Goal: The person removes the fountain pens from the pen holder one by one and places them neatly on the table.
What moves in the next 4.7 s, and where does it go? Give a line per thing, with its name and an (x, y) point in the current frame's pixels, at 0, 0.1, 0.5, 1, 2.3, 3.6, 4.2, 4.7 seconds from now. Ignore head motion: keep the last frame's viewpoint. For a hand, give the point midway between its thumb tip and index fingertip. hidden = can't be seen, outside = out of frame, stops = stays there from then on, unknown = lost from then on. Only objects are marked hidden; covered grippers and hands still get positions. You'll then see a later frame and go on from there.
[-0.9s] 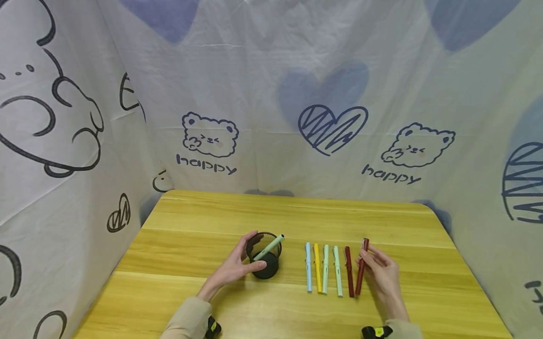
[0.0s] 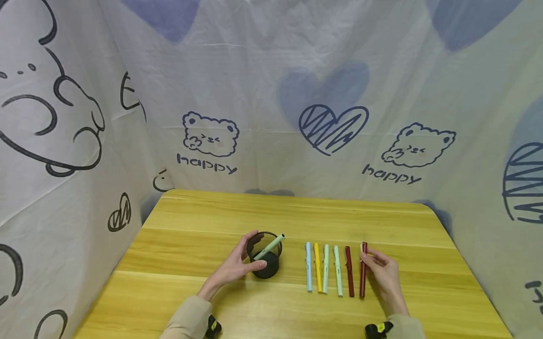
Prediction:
right hand: (355, 246) (355, 246) (355, 249) (354, 253) (353, 254) (334, 242) (287, 233) (279, 236)

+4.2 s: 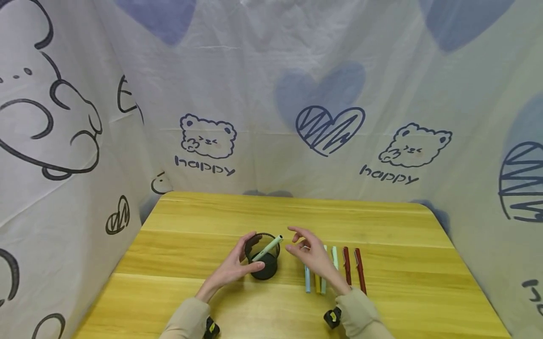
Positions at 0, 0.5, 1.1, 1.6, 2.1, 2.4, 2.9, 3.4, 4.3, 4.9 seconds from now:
pale green fountain pen: (266, 250) (266, 250) (267, 252) (268, 251) (273, 244) (277, 242) (290, 242) (313, 244) (352, 259) (364, 258)
right hand: (285, 234) (277, 237) (274, 241) (276, 238) (284, 234) (290, 231) (307, 232) (326, 237) (358, 242) (367, 243)

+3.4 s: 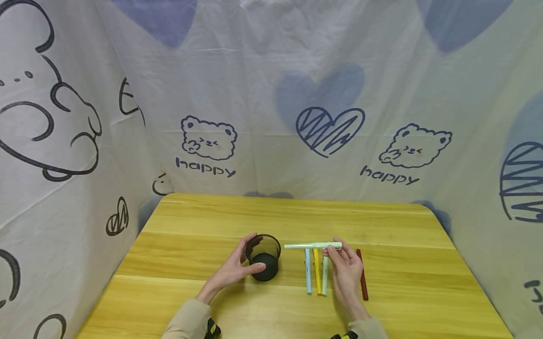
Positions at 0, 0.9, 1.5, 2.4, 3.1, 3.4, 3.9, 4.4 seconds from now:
pale green fountain pen: (313, 246) (353, 261) (364, 259) (379, 268) (376, 273) stops
right hand: (326, 238) (359, 243) (367, 244) (373, 243) (367, 251) (365, 256) stops

